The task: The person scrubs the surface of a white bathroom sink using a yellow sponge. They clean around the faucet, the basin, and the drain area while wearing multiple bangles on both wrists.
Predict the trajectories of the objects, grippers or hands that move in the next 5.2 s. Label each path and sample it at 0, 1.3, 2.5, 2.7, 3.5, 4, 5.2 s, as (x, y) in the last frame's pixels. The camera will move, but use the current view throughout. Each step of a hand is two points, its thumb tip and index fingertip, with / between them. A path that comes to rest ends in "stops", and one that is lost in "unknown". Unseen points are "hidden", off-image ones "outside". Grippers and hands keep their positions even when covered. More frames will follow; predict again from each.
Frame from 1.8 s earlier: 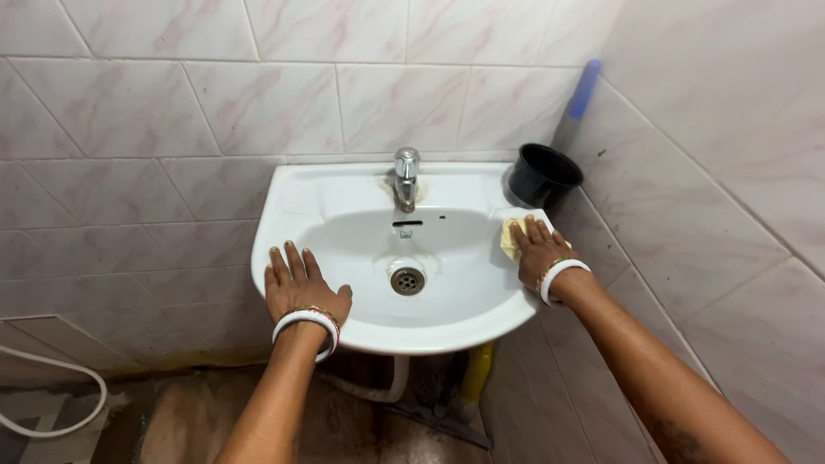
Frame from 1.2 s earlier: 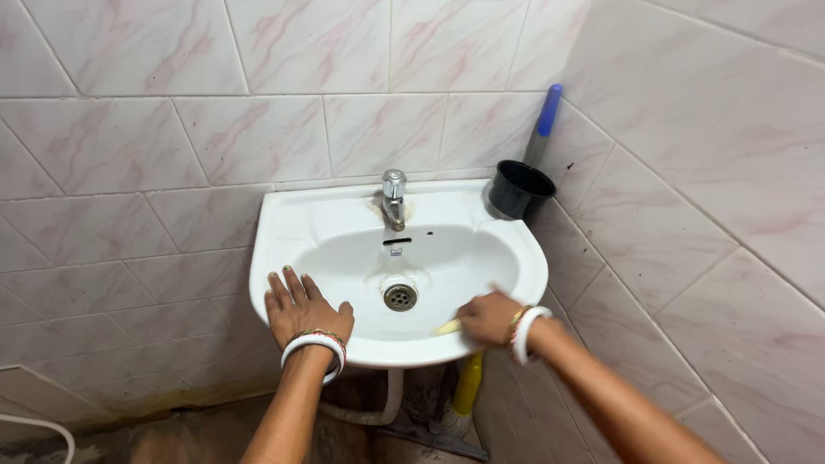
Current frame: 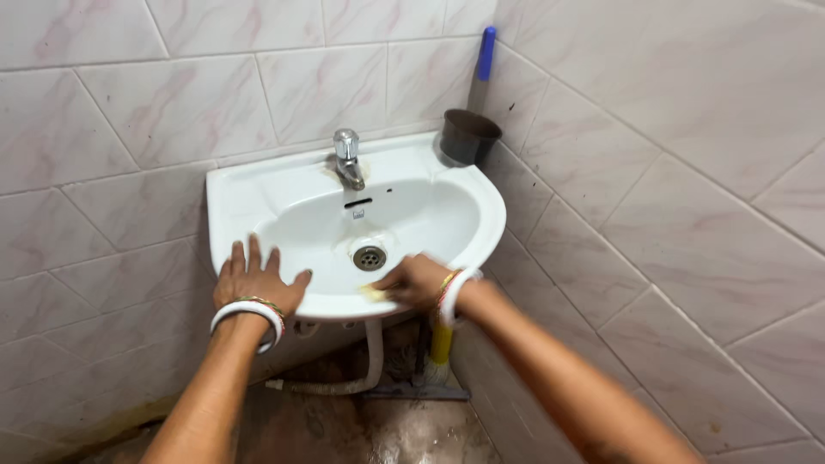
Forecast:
yellow sponge cloth: (375, 293) (352, 295) (369, 290) (444, 259) (433, 252) (446, 244) (460, 186)
left hand: (308, 274)/(272, 245) (293, 255)/(254, 235) (295, 262)/(250, 238) (295, 264)/(249, 234) (315, 278)/(271, 251) (309, 279)/(259, 248) (308, 272)/(258, 244)
right hand: (383, 297)/(366, 284) (372, 298)/(353, 286) (383, 294)/(371, 288) (456, 264)/(443, 258) (450, 253)/(438, 251) (456, 242)/(450, 244) (451, 210)/(459, 184)

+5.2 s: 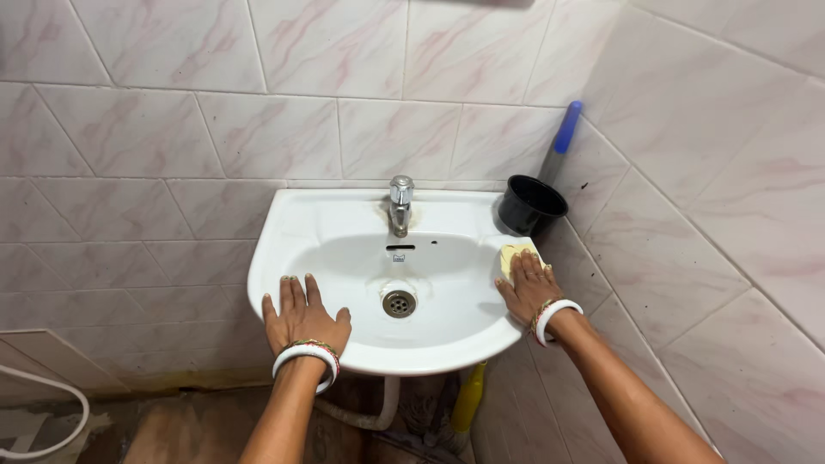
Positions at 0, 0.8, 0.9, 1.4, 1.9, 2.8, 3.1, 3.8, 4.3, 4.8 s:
yellow sponge cloth: (517, 259) (518, 274) (518, 290) (519, 265) (525, 270) (435, 345) (465, 334) (477, 335) (431, 348) (375, 355)
left hand: (342, 314)/(304, 275) (345, 320)/(308, 283) (345, 321)/(306, 282) (346, 314)/(308, 278) (352, 316)/(317, 278) (355, 340)/(346, 318) (351, 343)/(347, 328) stops
right hand: (501, 282)/(517, 256) (505, 295)/(520, 267) (506, 317)/(523, 286) (502, 290)/(522, 262) (515, 297)/(528, 266) (441, 372)/(441, 340) (474, 356)/(470, 327) (483, 340)/(477, 327) (439, 366)/(438, 344) (376, 380)/(376, 350)

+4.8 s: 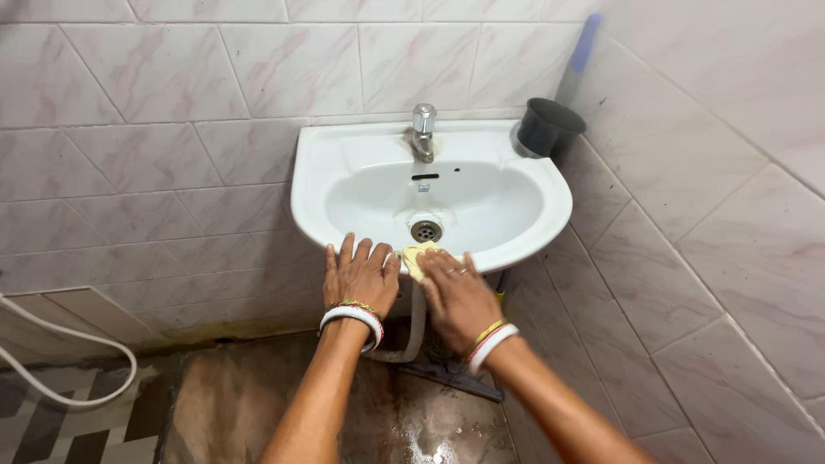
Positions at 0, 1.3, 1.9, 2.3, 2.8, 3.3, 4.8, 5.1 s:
yellow sponge cloth: (419, 259) (455, 266) (425, 266) (438, 265) (448, 263) (459, 261) (426, 269) (443, 265)
left hand: (394, 257)/(388, 247) (382, 249)/(361, 257) (384, 243)/(360, 257) (382, 244)/(364, 241) (379, 238)/(355, 246) (376, 239)/(356, 246) (361, 224)/(356, 195) (361, 220)/(359, 191)
right hand: (422, 279)/(419, 256) (467, 260)/(475, 281) (433, 261)/(462, 288) (448, 274)/(460, 284) (471, 257)/(475, 265) (469, 264)/(479, 273) (423, 275)/(434, 282) (440, 269)/(459, 282)

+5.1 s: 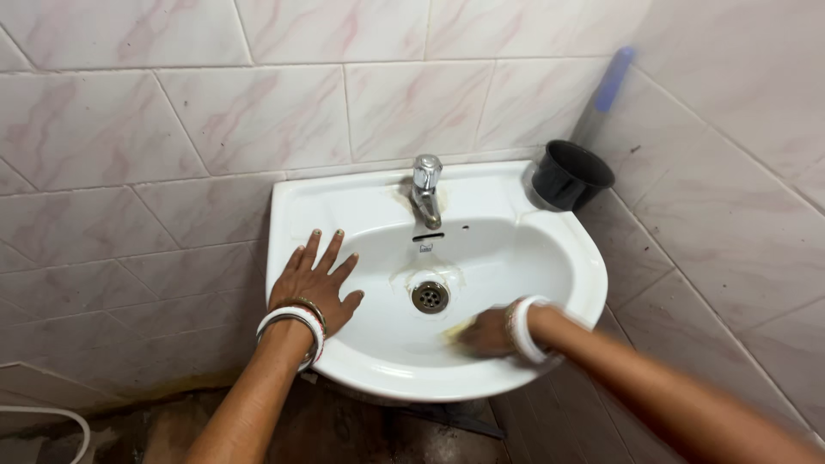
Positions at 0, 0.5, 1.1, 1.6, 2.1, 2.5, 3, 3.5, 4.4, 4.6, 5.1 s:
yellow sponge cloth: (456, 334) (410, 348) (447, 344) (477, 340) (561, 257) (562, 223) (565, 237) (556, 230) (517, 206) (468, 201) (463, 201)
left hand: (361, 293)/(355, 253) (363, 296)/(356, 253) (364, 290)/(359, 245) (360, 288)/(355, 245) (359, 289)/(357, 245) (358, 289)/(354, 244) (360, 291)/(355, 244) (362, 290)/(359, 241) stops
right hand: (454, 344)/(474, 350) (422, 359)/(419, 345) (478, 340)/(476, 328) (487, 345)/(487, 344) (546, 292)/(552, 264) (549, 262)/(554, 227) (549, 275)/(558, 238) (541, 276)/(548, 231) (527, 244)/(508, 200) (474, 249)/(459, 200) (469, 257)/(450, 205)

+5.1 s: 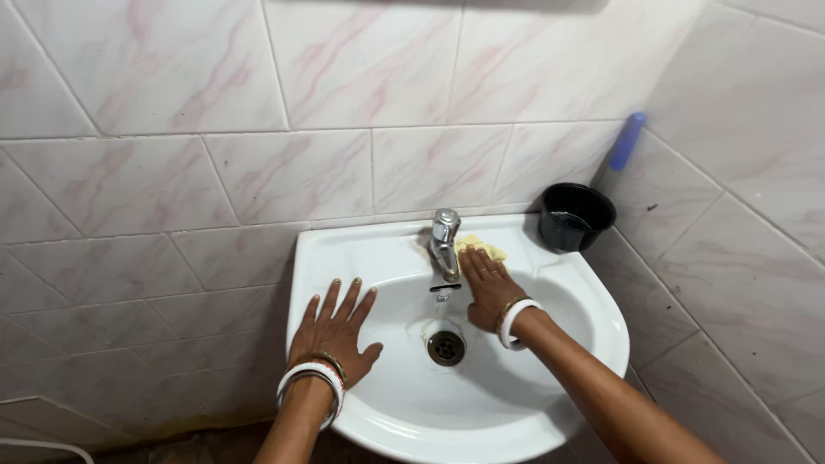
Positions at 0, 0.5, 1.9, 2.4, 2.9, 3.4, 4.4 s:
yellow sponge cloth: (477, 251) (477, 259) (592, 311) (569, 284) (572, 289) (583, 300) (578, 296)
right hand: (483, 308)/(464, 254) (485, 320)/(465, 260) (583, 347)/(589, 305) (563, 327)/(569, 281) (575, 332)/(567, 280) (580, 335)/(578, 292) (597, 329)/(569, 292)

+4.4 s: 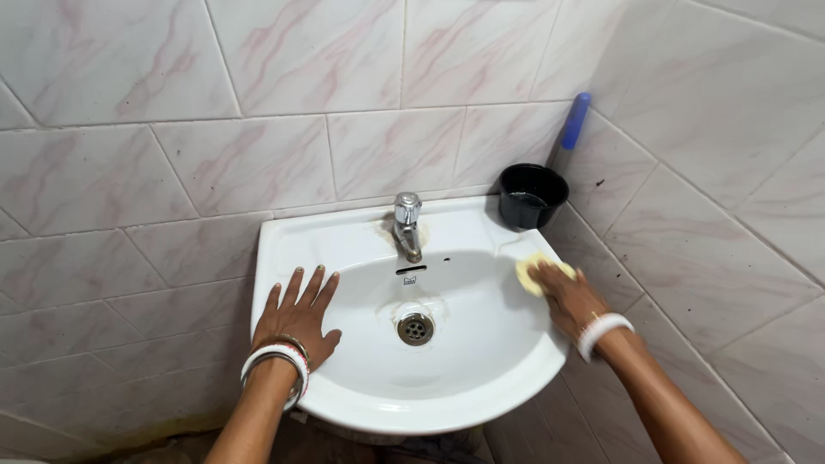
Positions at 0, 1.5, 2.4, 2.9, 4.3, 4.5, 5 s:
yellow sponge cloth: (539, 272) (459, 222) (449, 229) (433, 290) (359, 240) (348, 248) (359, 237)
left hand: (337, 334)/(335, 275) (339, 332)/(332, 269) (339, 333)/(332, 269) (338, 331)/(329, 268) (374, 267)/(360, 237) (360, 281)/(347, 246) (374, 268)/(357, 234)
right hand: (557, 302)/(531, 270) (448, 237)/(451, 215) (435, 246)/(438, 223) (442, 294)/(439, 289) (399, 243)/(418, 254) (390, 250)/(420, 258) (428, 288)/(439, 222)

